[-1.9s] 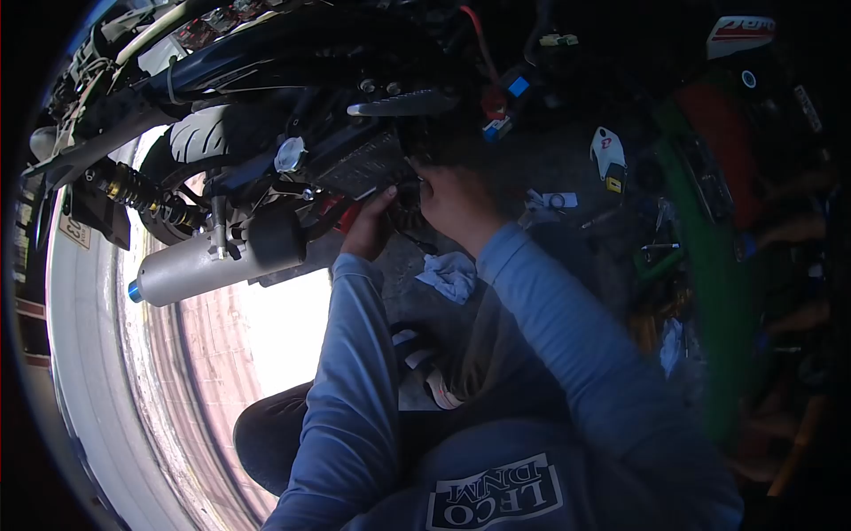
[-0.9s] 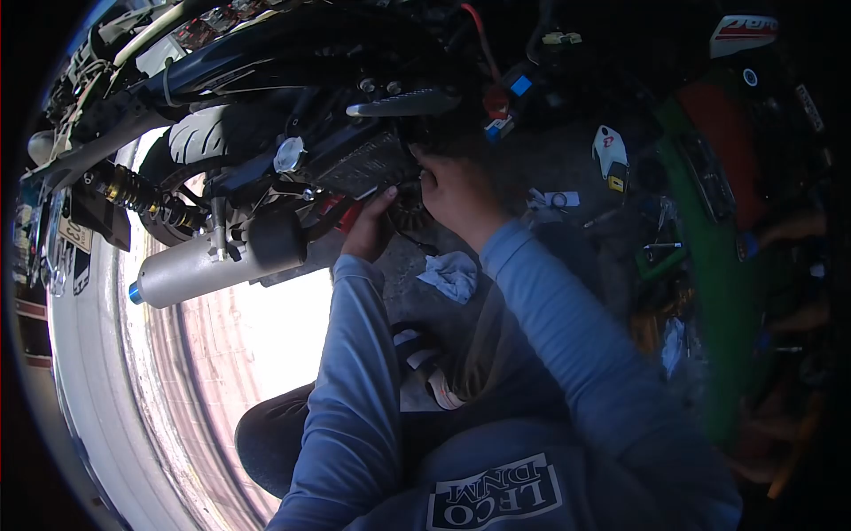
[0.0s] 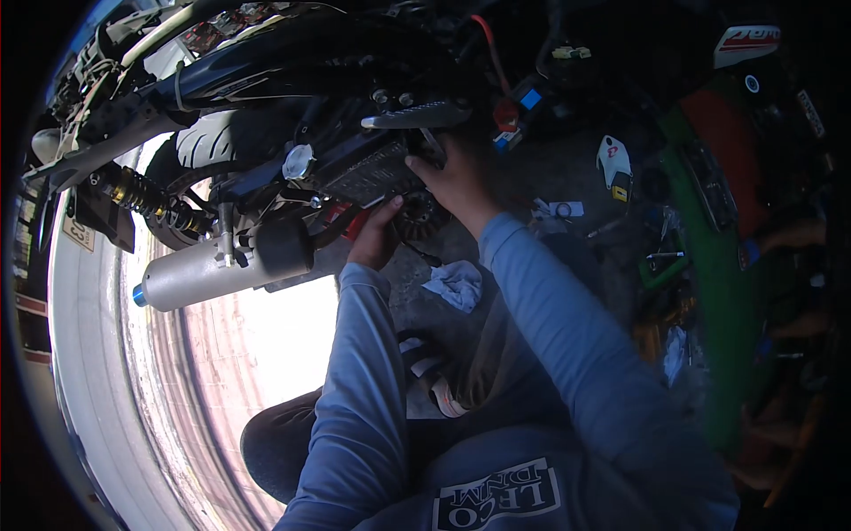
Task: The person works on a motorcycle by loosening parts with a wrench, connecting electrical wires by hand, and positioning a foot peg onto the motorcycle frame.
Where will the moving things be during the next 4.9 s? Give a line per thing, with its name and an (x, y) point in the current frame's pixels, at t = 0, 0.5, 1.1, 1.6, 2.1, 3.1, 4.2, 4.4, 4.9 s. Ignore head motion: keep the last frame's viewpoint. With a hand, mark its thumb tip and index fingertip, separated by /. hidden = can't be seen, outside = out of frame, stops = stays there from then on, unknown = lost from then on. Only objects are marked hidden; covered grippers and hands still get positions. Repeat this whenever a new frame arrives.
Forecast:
small silver wrench: (431, 141) (433, 158) (429, 151) (425, 150) (425, 147) (424, 169) (433, 142) (437, 142) (432, 149)
right hand: (424, 157)/(426, 146) (415, 165)/(419, 162) (422, 161)/(427, 161) (416, 161)/(422, 160) (434, 163)/(434, 149) (436, 184)/(434, 186) (419, 152)/(424, 147) (420, 151)/(423, 149) (425, 159)/(431, 158)

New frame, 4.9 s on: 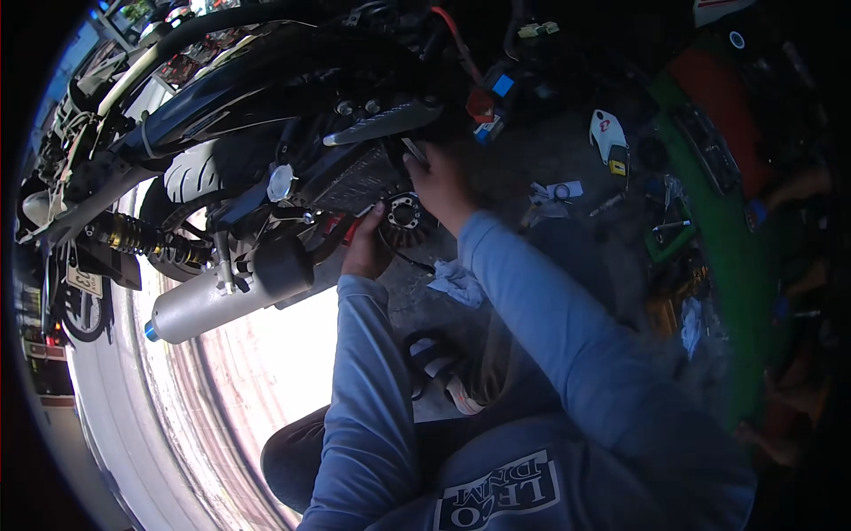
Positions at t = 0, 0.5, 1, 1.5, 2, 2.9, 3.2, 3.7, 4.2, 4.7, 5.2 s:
small silver wrench: (414, 150) (413, 143) (419, 140) (406, 140) (413, 128) hidden hidden hidden (449, 165) (493, 192) (416, 143)
round stator coil with black cable: (404, 218) (403, 218) (418, 221) (411, 206) (417, 200) (418, 198) (425, 199) (425, 201) (428, 203) (422, 216) (417, 215)
left hand: (382, 206)/(401, 201) (380, 206)/(400, 200) (397, 207)/(405, 198) (435, 205)/(392, 196) (434, 212)/(395, 197) (394, 167)/(397, 163) (402, 179)/(398, 164) (418, 191)/(399, 176) (407, 183)/(390, 167) (401, 189)/(403, 169) (396, 190)/(401, 174)
right hand: (407, 161)/(414, 159) (401, 153)/(401, 152) (408, 151)/(412, 139) (397, 160)/(407, 132) (398, 164)/(398, 144) (414, 165)/(404, 153) (414, 157)/(407, 146) (415, 154)/(414, 150) (434, 164)/(433, 157) (485, 212)/(497, 202) (394, 169)/(405, 164)

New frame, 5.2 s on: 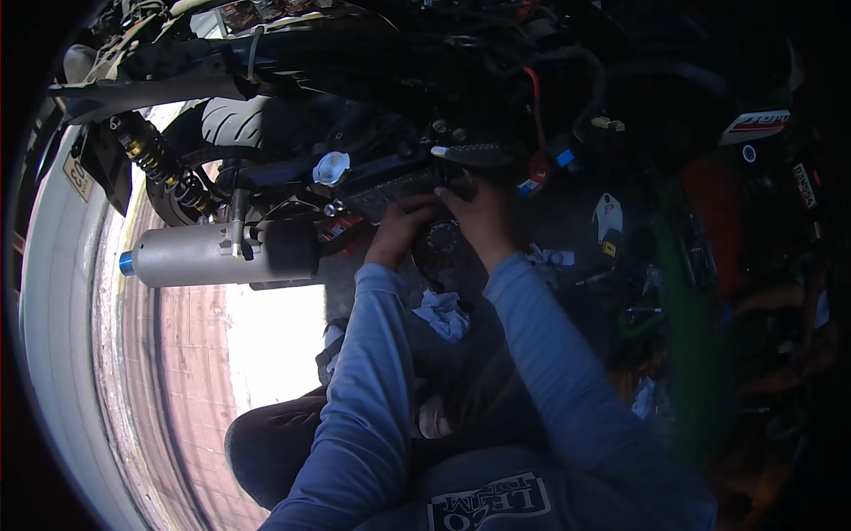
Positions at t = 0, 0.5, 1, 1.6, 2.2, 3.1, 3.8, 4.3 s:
small silver wrench: (468, 178) (468, 177) (460, 170) (480, 181) (472, 188) (460, 199) (469, 179) hidden
left hand: (433, 213)/(440, 200) (429, 215)/(434, 200) (428, 214)/(435, 201) (433, 193)/(438, 186) (436, 200)/(441, 191) (442, 211)/(440, 198) (438, 201)/(436, 191) (425, 196)/(430, 187)
right hand: (442, 194)/(450, 193) (452, 191)/(453, 189) (450, 189)/(445, 187) (461, 190)/(456, 195) (454, 211)/(456, 200) (458, 201)/(462, 190) (457, 190)/(457, 187) (457, 182)/(457, 182)

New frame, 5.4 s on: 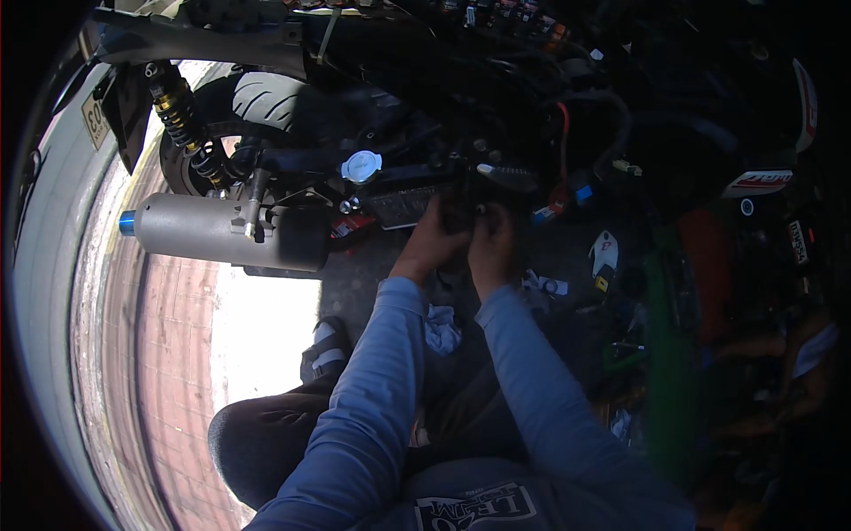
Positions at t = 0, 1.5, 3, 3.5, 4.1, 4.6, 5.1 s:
left hand: (469, 225)/(463, 209) (460, 224)/(457, 213) (446, 210)/(450, 203) (449, 213)/(453, 207) (459, 222)/(451, 208) (445, 208)/(449, 201) (443, 210)/(451, 204)
right hand: (479, 218)/(481, 203) (468, 208)/(472, 207) (480, 215)/(477, 208) (472, 219)/(475, 205) (475, 204)/(479, 199) (474, 200)/(471, 198) (475, 215)/(475, 211)

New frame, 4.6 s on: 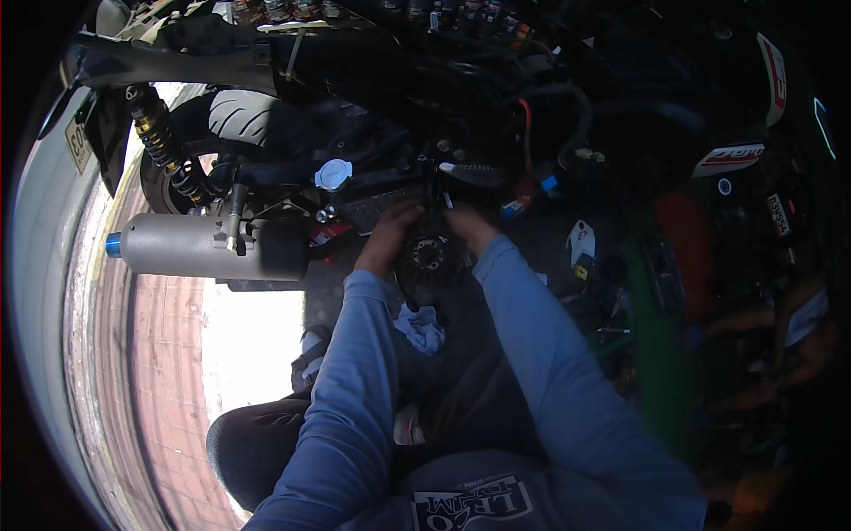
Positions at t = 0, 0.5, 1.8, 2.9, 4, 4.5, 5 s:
small silver wrench: (447, 202) hidden hidden hidden (471, 241) hidden hidden
round stator coil with black cable: (429, 256) (429, 249) (439, 252) (435, 238) (459, 249) (445, 246) (441, 251)
left hand: (417, 209)/(421, 202) (415, 211)/(422, 205) (436, 205)/(420, 200) (438, 218)/(430, 205) (450, 214)/(433, 200) (444, 218)/(432, 201) (435, 238)/(420, 207)
right hand: (445, 200)/(443, 198) (447, 214)/(447, 210) (438, 224)/(437, 211) (435, 194)/(438, 193) (470, 245)/(472, 245) (434, 184)/(443, 183) (440, 185)/(446, 181)

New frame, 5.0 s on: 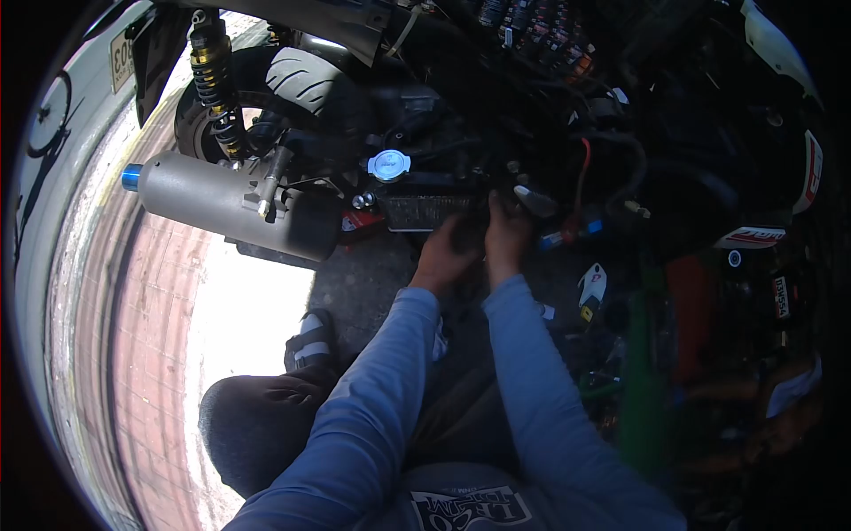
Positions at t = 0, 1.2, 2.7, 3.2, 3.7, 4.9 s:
small silver wrench: hidden hidden hidden hidden (486, 322) (453, 306)
round stator coil with black cable: (472, 265) (484, 282) (461, 262) (460, 255) (481, 273) (428, 230)
left hand: (469, 252)/(461, 217) (484, 255)/(468, 216) (485, 195)/(476, 174) (468, 178)/(461, 169) (475, 176)/(476, 161) (454, 124)/(464, 111)
right hand: (488, 201)/(493, 199) (502, 257)/(503, 260) (481, 250)/(480, 241) (482, 251)/(478, 249) (505, 260)/(486, 273) (459, 237)/(450, 246)

